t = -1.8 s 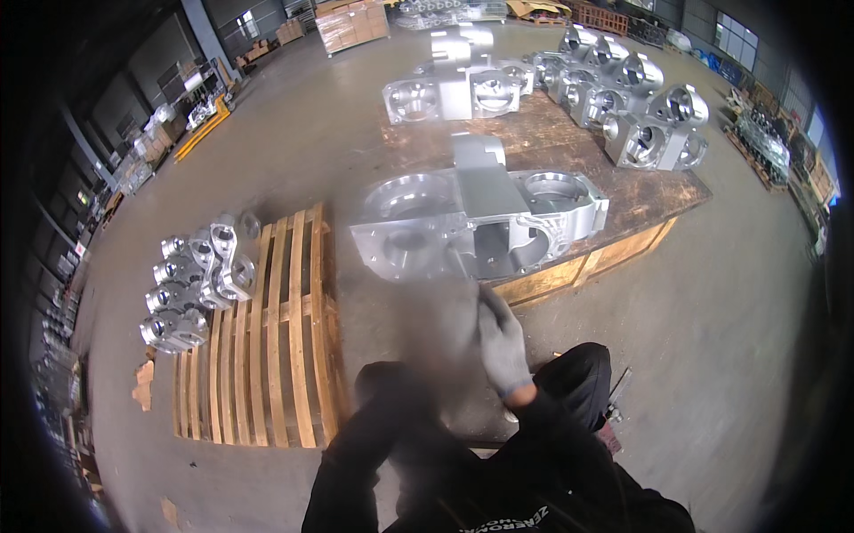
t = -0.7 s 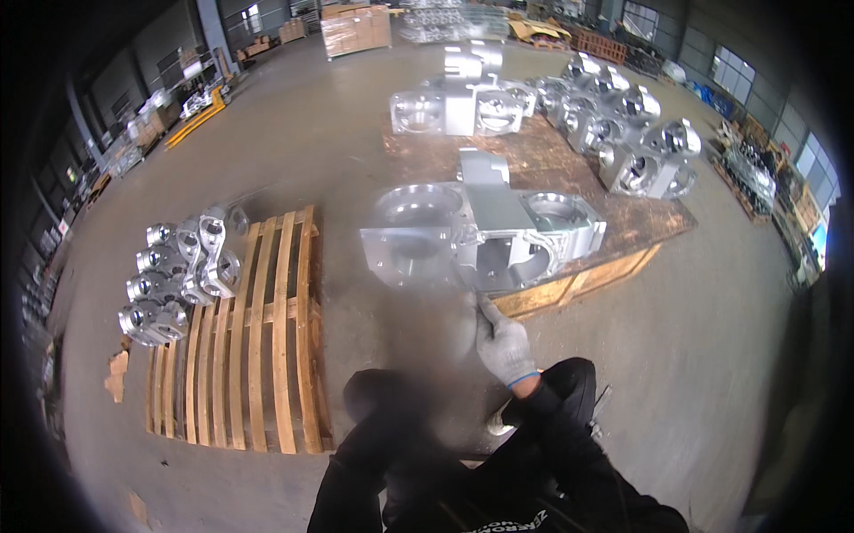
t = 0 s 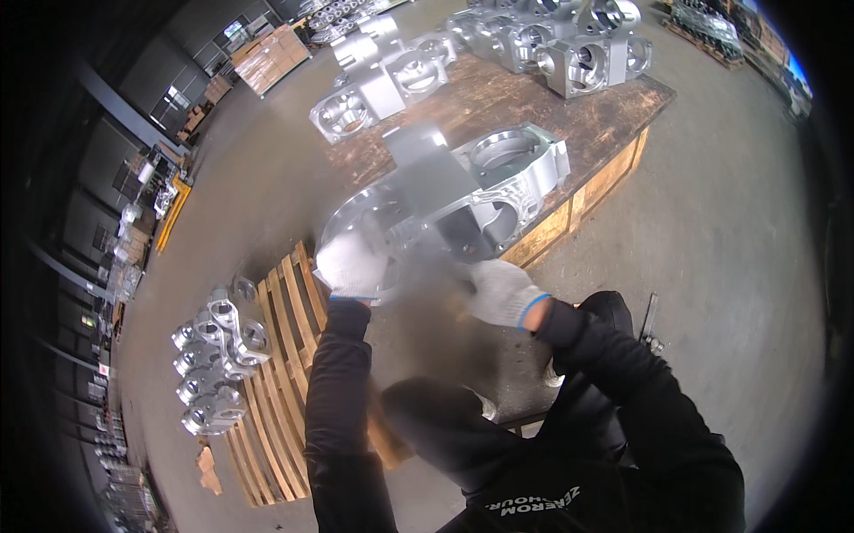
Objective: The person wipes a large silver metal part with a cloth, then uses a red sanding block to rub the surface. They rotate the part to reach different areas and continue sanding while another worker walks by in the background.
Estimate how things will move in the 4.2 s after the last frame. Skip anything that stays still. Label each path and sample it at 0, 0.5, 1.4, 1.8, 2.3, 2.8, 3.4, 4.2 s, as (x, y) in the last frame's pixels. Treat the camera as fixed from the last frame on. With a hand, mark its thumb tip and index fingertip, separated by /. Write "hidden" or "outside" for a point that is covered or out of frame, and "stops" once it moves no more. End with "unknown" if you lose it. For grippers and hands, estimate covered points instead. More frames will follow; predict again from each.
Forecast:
metal file with dark green handle: (447, 269) (467, 275) (576, 267) (582, 189) (568, 178) (561, 200) (555, 140) (589, 208)
right hand: (472, 293)/(455, 273) (480, 292)/(465, 278) (587, 329)/(587, 295) (582, 231)/(586, 207) (567, 214)/(569, 190) (557, 220)/(558, 206) (576, 189)/(567, 157) (604, 264)/(602, 242)

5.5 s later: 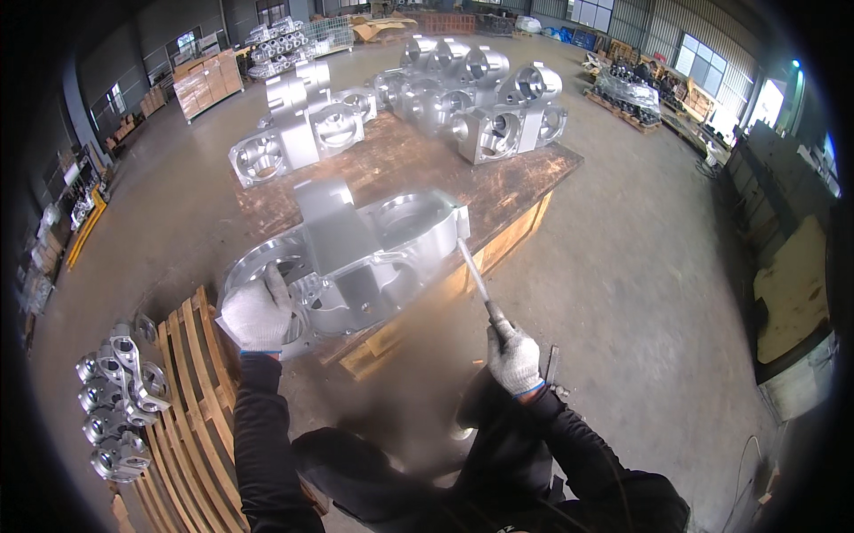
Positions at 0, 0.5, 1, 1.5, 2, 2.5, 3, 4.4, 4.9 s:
metal file with dark green handle: (479, 281) (471, 267) (470, 243) (448, 211) (455, 238) (449, 209) (422, 192) (364, 214) (411, 185)
left hand: (272, 269)/(266, 285) (270, 272)/(264, 283) (278, 269)/(269, 297) (285, 292)/(283, 309) (290, 305)/(289, 322) (286, 304)/(279, 325) (318, 263)/(315, 264) (427, 246)/(427, 245) (426, 241)/(424, 244)
right hand: (495, 333)/(494, 308) (479, 318)/(479, 293) (498, 291)/(490, 264) (487, 226)/(467, 213) (500, 238)/(471, 230) (488, 218)/(490, 215) (474, 225)/(464, 206) (443, 197)/(446, 200) (446, 202)/(448, 205)

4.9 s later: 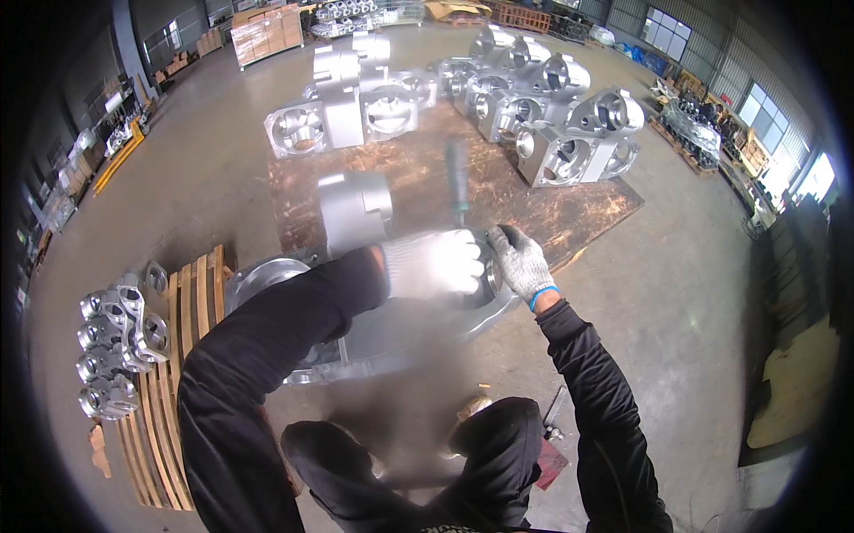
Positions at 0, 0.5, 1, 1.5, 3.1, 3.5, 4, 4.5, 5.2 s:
metal file with dark green handle: (460, 213) (417, 197) (478, 282) (511, 259) (373, 373) (396, 419) (314, 434) (356, 442) (372, 337)
left hand: (463, 283)/(461, 285) (473, 205)/(474, 207) (340, 311)/(322, 272) (290, 335)/(281, 327) (284, 327)/(275, 322) (287, 328)/(278, 323) (289, 318)/(283, 298) (297, 325)/(294, 306) (276, 363)/(268, 343)
right hand: (494, 233)/(496, 232) (513, 253)/(534, 221) (488, 346)/(508, 307) (525, 304)/(524, 277) (398, 414)/(392, 387) (421, 467)/(418, 430) (328, 455)/(313, 438) (392, 464)/(375, 460) (427, 380)/(406, 356)

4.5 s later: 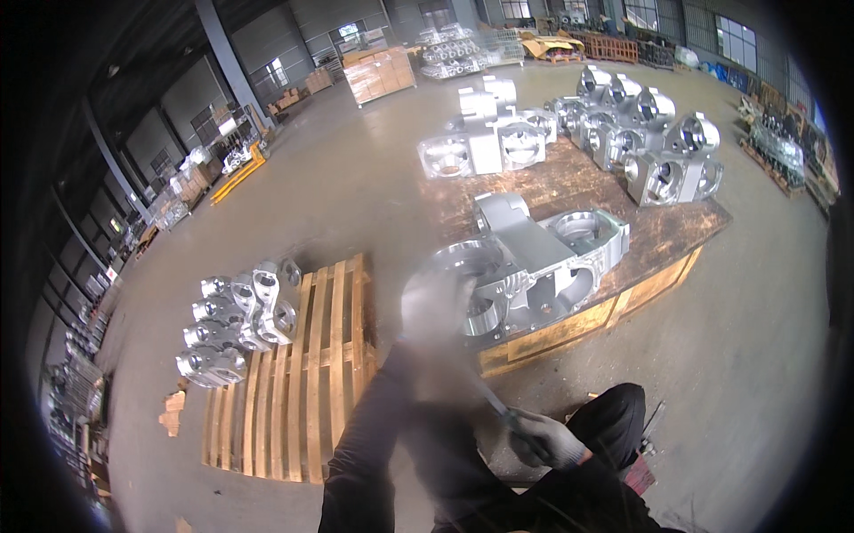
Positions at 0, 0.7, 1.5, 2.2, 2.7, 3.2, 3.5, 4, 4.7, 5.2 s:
large silver machined metal housing: (526, 264) (524, 266) (512, 264) (509, 277) (504, 271) (513, 266) (521, 258) (523, 265) (528, 263) (525, 272)
metal file with dark green handle: (491, 397) (526, 296) (441, 302) (429, 266) (451, 296) (479, 207) (578, 243) (622, 276) (627, 271) (665, 366)
left hand: (465, 289)/(462, 276) (438, 322)/(428, 311) (448, 322)/(433, 308) (454, 326)/(438, 302) (451, 325)/(436, 305) (442, 319)/(413, 293) (478, 284)/(467, 280) (456, 272)/(448, 274) (451, 283)/(444, 283) (441, 306)/(433, 297)
right hand: (519, 418)/(503, 417) (564, 333)/(552, 308) (471, 323)/(450, 307) (441, 271)/(433, 265) (480, 290)/(453, 288) (499, 226)/(489, 207) (598, 256)/(587, 240) (639, 314)/(636, 289) (632, 307)/(637, 274) (648, 391)/(659, 386)

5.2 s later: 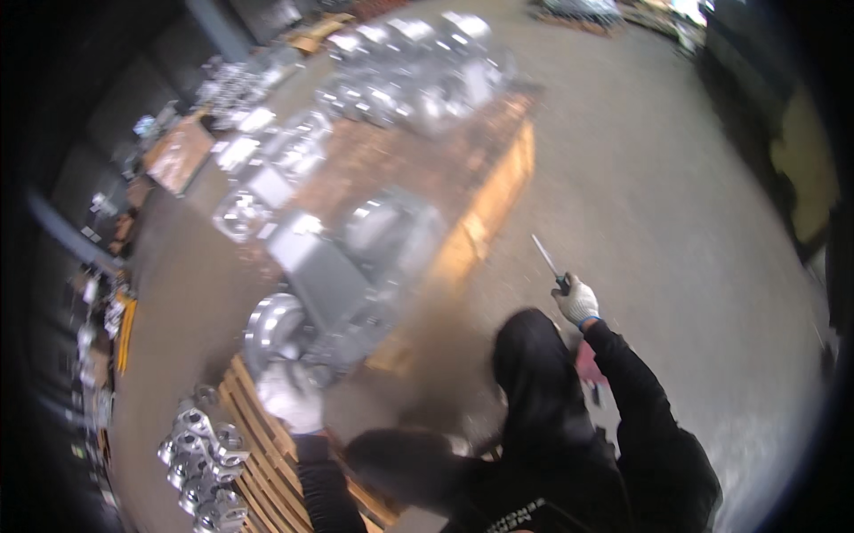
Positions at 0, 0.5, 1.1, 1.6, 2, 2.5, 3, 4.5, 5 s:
large silver machined metal housing: (340, 286) (326, 286) (294, 292) (331, 293) (335, 293) (336, 284) (332, 281) (341, 273) (326, 272)
metal file with dark green handle: (551, 265) (594, 367) (562, 349) (562, 349) hidden hidden hidden hidden hidden
small blue-handled deburring tool: hidden hidden (594, 403) (586, 408) (543, 239) (420, 202) (389, 355) (386, 333) (346, 314)
left hand: (292, 366)/(281, 363) (265, 372)/(255, 368) (237, 385)/(226, 379) (285, 380)/(280, 374) (262, 353)/(245, 342) (277, 361)/(280, 356) (286, 350)/(286, 348) (288, 341)/(288, 340) (273, 342)/(251, 344)
right hand: (554, 293)/(563, 281) (583, 396)/(591, 392) (587, 410)/(604, 402) (583, 408)/(591, 409) (531, 249)/(532, 242) (405, 209)/(413, 189) (390, 360)/(376, 341) (373, 341)/(375, 334) (338, 326)/(333, 309)

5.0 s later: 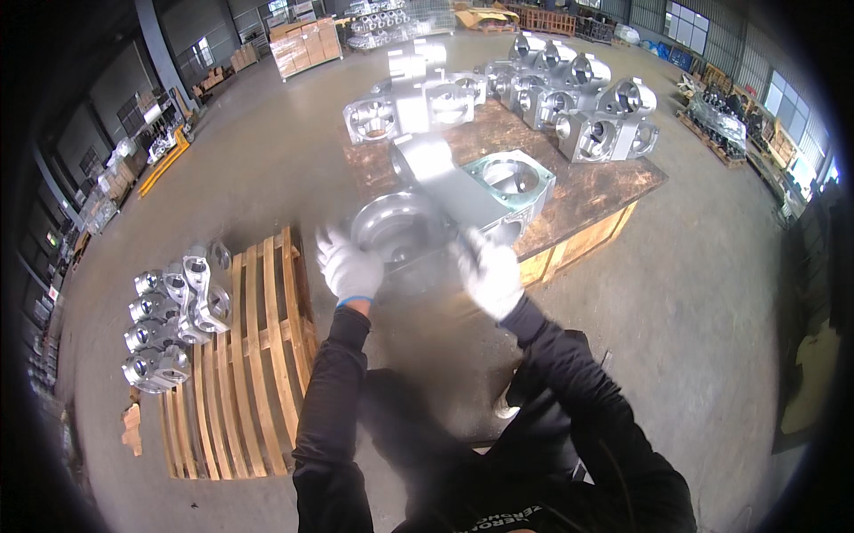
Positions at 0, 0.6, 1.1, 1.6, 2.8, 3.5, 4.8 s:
large silver machined metal housing: (454, 207) (441, 213) (438, 214) (440, 221) (435, 219) (429, 219) (446, 207)
small blue-handled deburring tool: (466, 248) (436, 183) (464, 197) (460, 198) (355, 217) (354, 212) (366, 259)
left hand: (365, 235)/(339, 226) (445, 260)/(428, 262) (447, 261)/(431, 261) (448, 253)/(429, 249) (462, 259)/(444, 258) (460, 255)/(437, 244) (459, 255)/(439, 226)
right hand: (453, 253)/(456, 238) (436, 183)/(437, 178) (464, 210)/(473, 200) (469, 209)/(463, 197) (368, 219)/(363, 214) (368, 215)/(364, 213) (389, 269)/(383, 260)

